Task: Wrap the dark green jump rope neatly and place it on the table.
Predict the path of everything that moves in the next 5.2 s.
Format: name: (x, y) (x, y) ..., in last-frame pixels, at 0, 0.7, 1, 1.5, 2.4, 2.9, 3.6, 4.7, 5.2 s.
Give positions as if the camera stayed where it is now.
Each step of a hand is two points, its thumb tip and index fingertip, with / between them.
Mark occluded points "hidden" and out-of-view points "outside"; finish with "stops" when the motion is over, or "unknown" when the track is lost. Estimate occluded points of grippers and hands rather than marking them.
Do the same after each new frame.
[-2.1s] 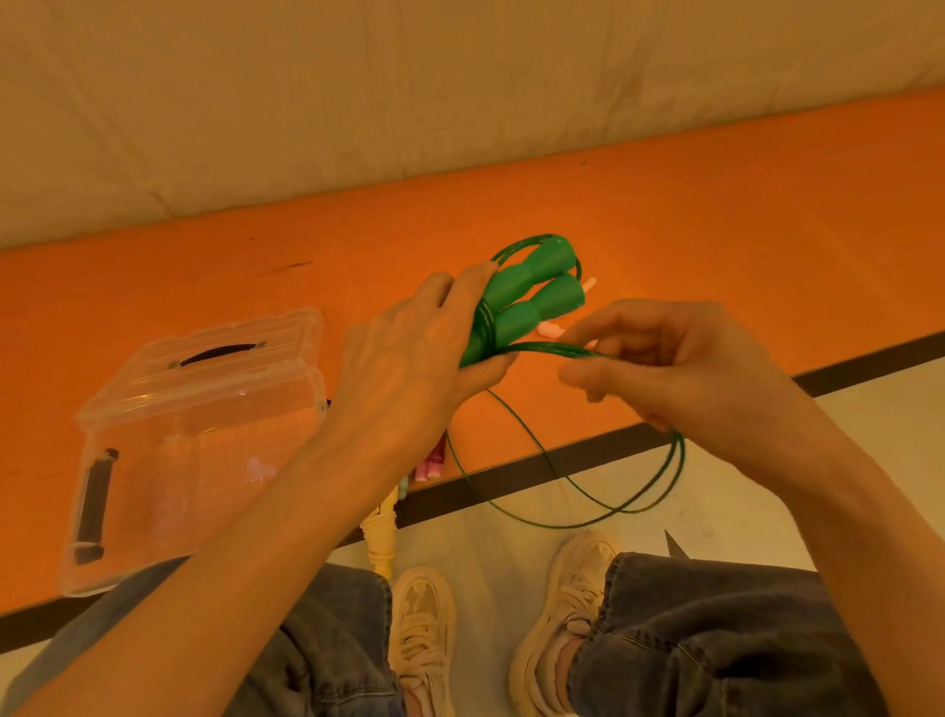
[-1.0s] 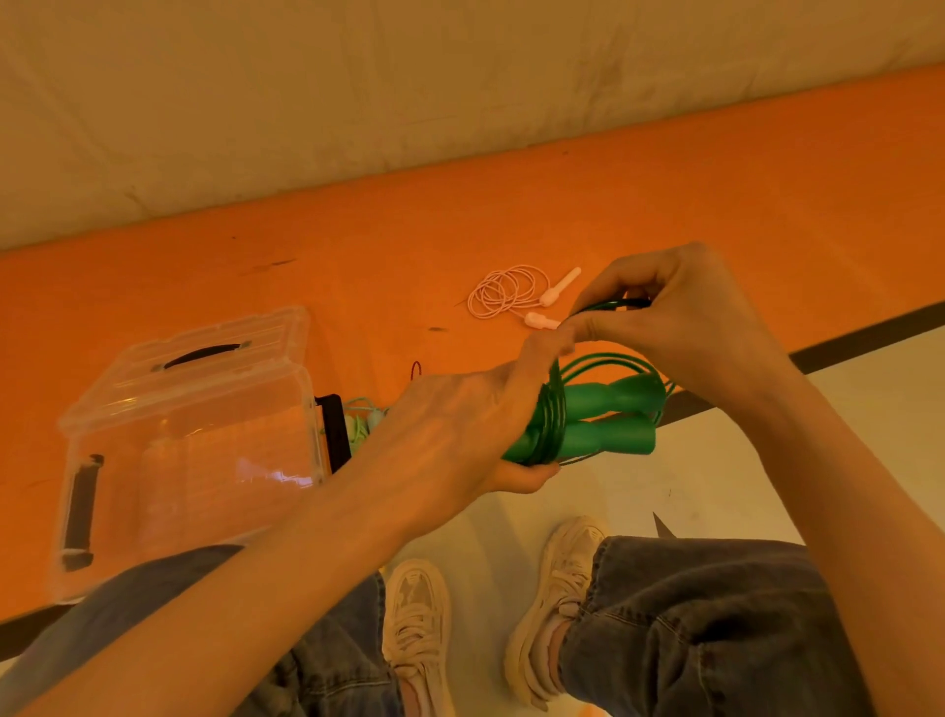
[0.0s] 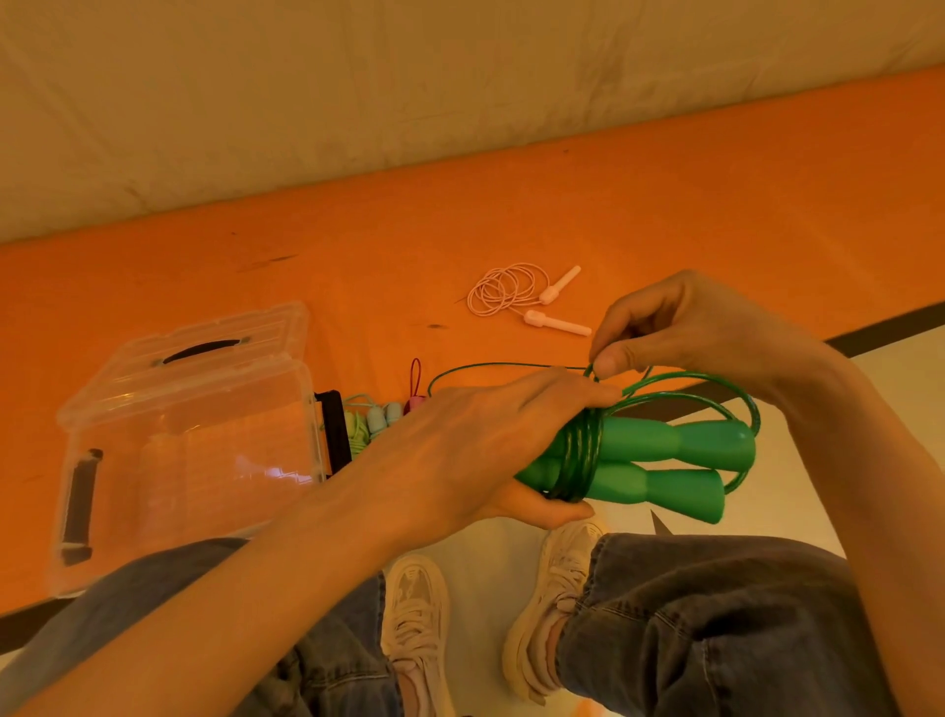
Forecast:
dark green jump rope: (585, 454) (557, 367) (487, 300) (500, 307) (469, 342) (451, 328) (502, 376) (547, 430) (560, 449)
left hand: (588, 508)/(615, 394) (604, 417)/(579, 318) (545, 332)/(498, 253) (526, 324)/(490, 255) (509, 379)/(469, 291) (475, 360)/(442, 283) (525, 405)/(521, 322) (562, 465)/(558, 389) (579, 490)/(581, 403)
right hand: (595, 371)/(587, 364) (595, 353)/(610, 333) (559, 353)/(544, 359) (552, 353)/(531, 374) (515, 385)/(520, 417) (515, 402)/(510, 359) (569, 295)/(567, 284) (552, 324)/(558, 309) (565, 349)/(552, 319)

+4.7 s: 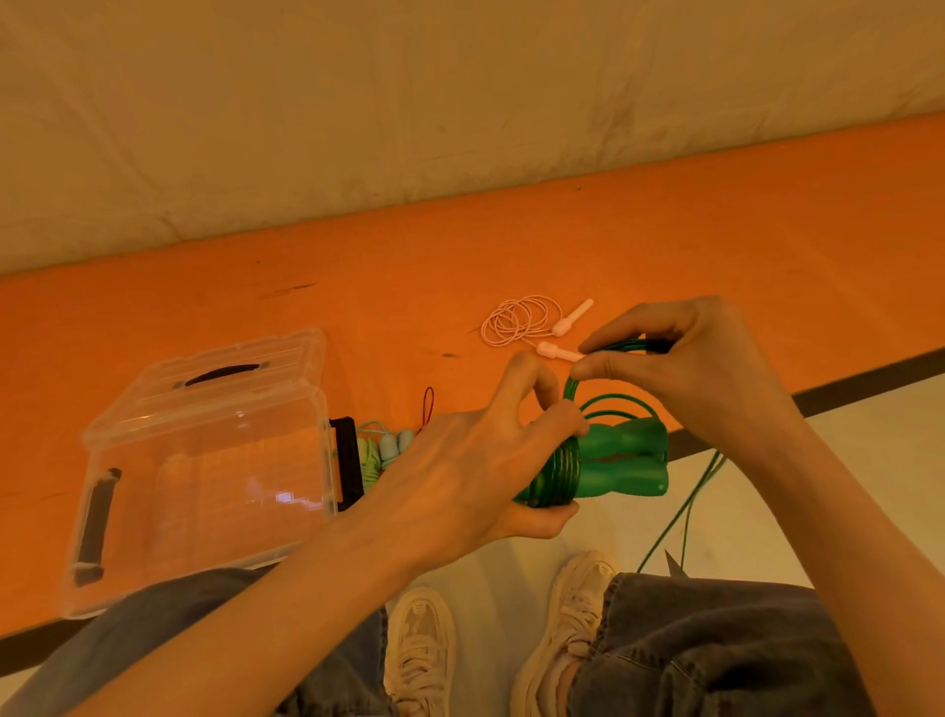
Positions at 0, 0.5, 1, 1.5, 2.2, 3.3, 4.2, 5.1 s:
dark green jump rope: (563, 469) (575, 489) (556, 426) (494, 349) (494, 371) (474, 391) (553, 468) (515, 394)
left hand: (577, 504)/(573, 428) (594, 531)/(597, 443) (599, 466)/(572, 372) (547, 370)/(500, 310) (528, 374)/(504, 303) (500, 411)/(496, 332) (565, 500)/(592, 408) (557, 425)/(538, 337)
right hand: (568, 365)/(574, 350) (581, 390)/(568, 360) (602, 414)/(623, 415) (568, 396)/(536, 406) (539, 398)/(529, 429) (635, 408)/(626, 402) (579, 357)/(570, 350) (594, 385)/(599, 397)

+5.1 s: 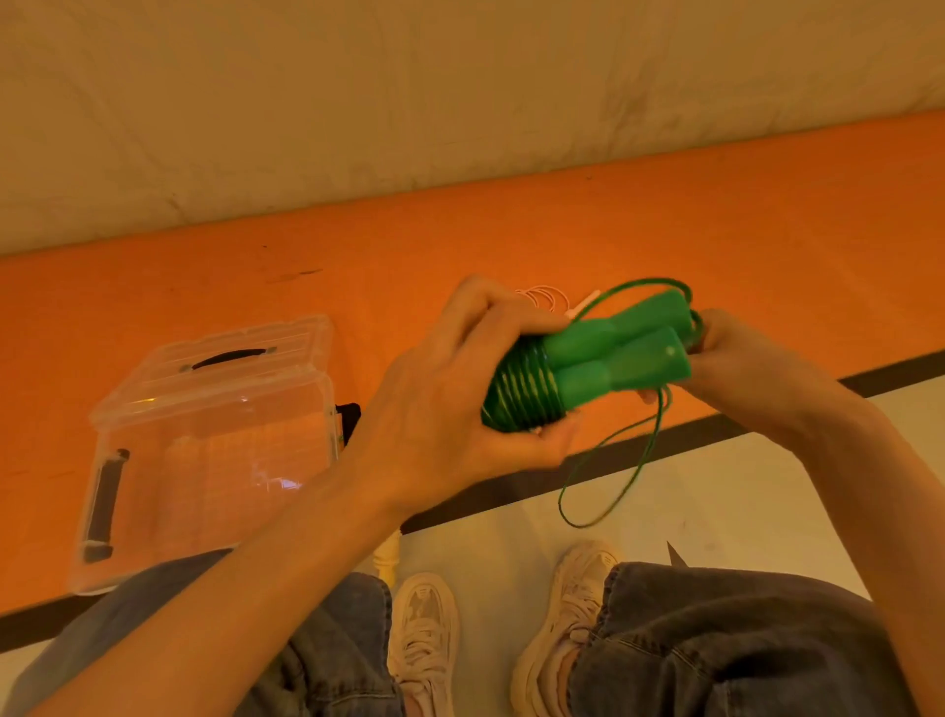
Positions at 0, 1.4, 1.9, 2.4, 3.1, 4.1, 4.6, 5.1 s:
dark green jump rope: (532, 381) (515, 365) (485, 359) (546, 433) (538, 428) (509, 367) (502, 379) (471, 346)
left hand: (575, 413)/(557, 324) (534, 393)/(513, 314) (505, 376)/(488, 317) (575, 464)/(543, 392) (588, 460)/(582, 378) (552, 392)/(527, 305) (543, 399)/(523, 329) (508, 362)/(488, 275)
right hand: (610, 374)/(616, 387) (552, 404)/(544, 421) (604, 380)/(593, 396) (570, 340)/(556, 348) (580, 343)/(570, 326) (548, 414)/(541, 445) (547, 411)/(545, 452) (550, 408)/(546, 432)

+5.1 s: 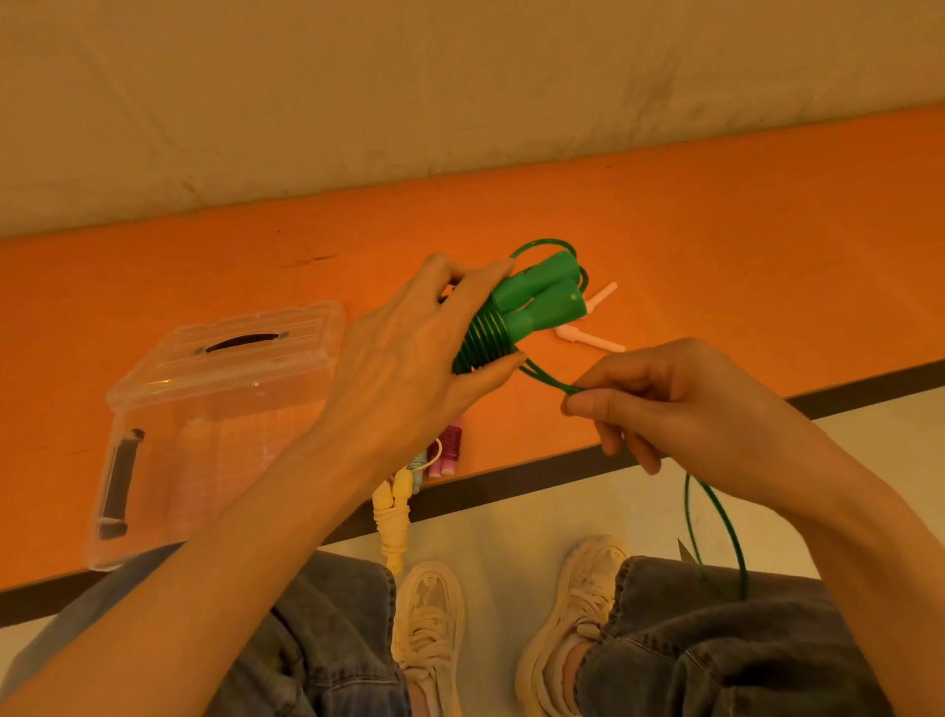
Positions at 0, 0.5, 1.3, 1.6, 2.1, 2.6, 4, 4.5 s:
dark green jump rope: (487, 333) (506, 363) (502, 374) (530, 394) (531, 403) (523, 405) (480, 329) (494, 351)
left hand: (525, 351)/(506, 260) (530, 382)/(523, 291) (536, 382)/(525, 297) (566, 426)/(541, 271) (563, 433)/(565, 338) (568, 444)/(562, 352) (537, 375)/(486, 295) (544, 373)/(509, 314)
right hand: (569, 399)/(563, 424) (552, 406)/(553, 442) (629, 311)/(609, 313) (577, 290)/(574, 284) (556, 309)/(558, 305) (614, 328)/(605, 307) (554, 385)/(541, 407) (548, 372)/(531, 415)

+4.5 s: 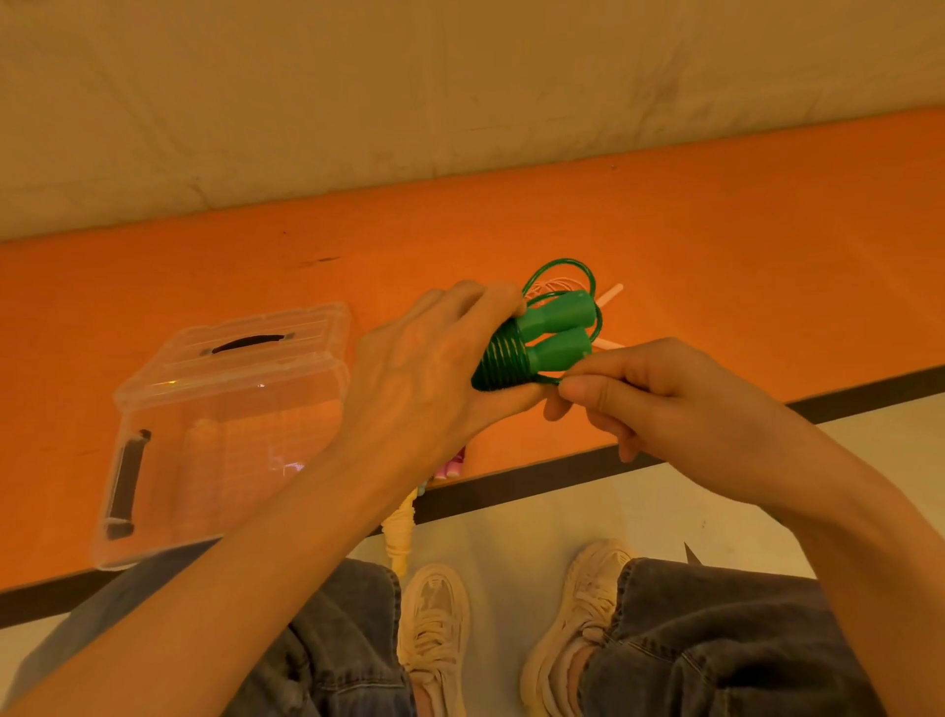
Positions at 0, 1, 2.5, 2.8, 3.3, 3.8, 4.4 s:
dark green jump rope: (503, 355) (538, 410) (480, 323) (462, 310) (465, 337) (471, 349) (468, 339)
left hand: (553, 378)/(518, 317) (583, 449)/(546, 381) (545, 351)/(496, 279) (534, 324)/(476, 271) (511, 298)/(480, 278) (488, 279)/(532, 330) (493, 276)/(522, 307)
right hand: (558, 376)/(540, 420) (560, 336)/(577, 316) (554, 348)/(538, 366) (591, 303)/(555, 281) (625, 270)/(603, 240) (672, 237)/(597, 182) (618, 263)/(571, 267)

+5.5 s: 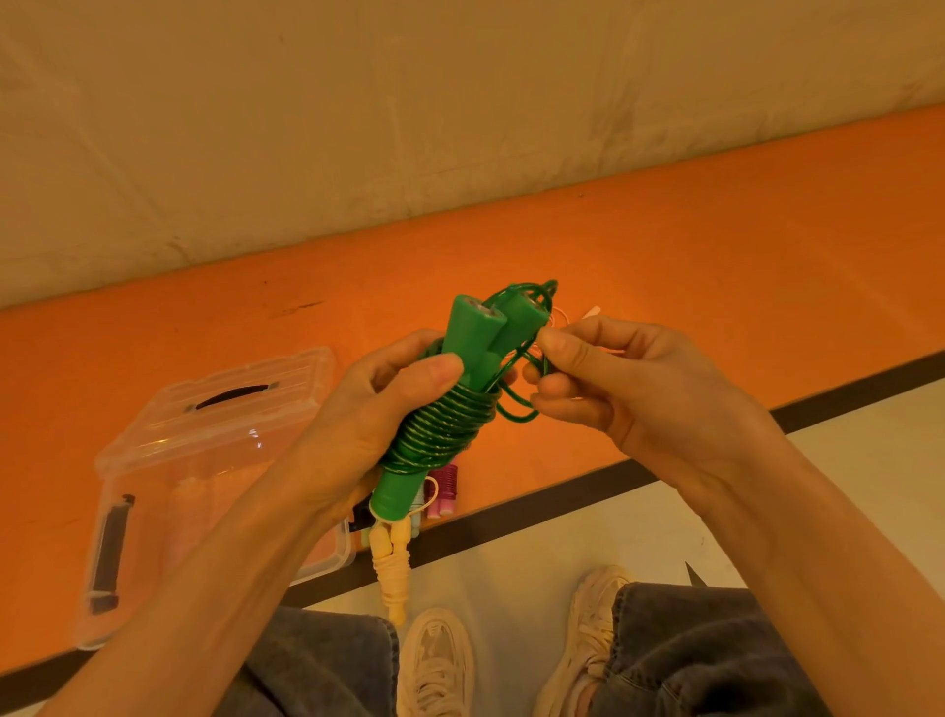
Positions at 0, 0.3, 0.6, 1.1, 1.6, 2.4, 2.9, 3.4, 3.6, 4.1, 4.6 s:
dark green jump rope: (446, 414) (444, 424) (441, 422) (453, 412) (470, 399) (496, 405) (502, 408) (496, 384) (478, 394) (446, 478) (442, 529)
left hand: (471, 379)/(500, 358) (468, 393)/(498, 363) (477, 412)/(490, 346) (510, 458)/(503, 371) (529, 447)/(510, 356) (555, 449)/(544, 326) (564, 443)/(521, 341) (494, 378)/(485, 319) (472, 393)/(469, 330) (443, 483)/(428, 444) (438, 534)/(422, 504)
right hand: (545, 348)/(532, 350) (559, 359)/(526, 317) (552, 353)/(517, 333) (537, 352)/(540, 360) (640, 274)/(623, 293) (638, 237)/(675, 261) (612, 235)/(599, 247) (531, 328)/(535, 308) (509, 342)/(514, 322) (454, 443)/(455, 427) (447, 501)/(445, 493)

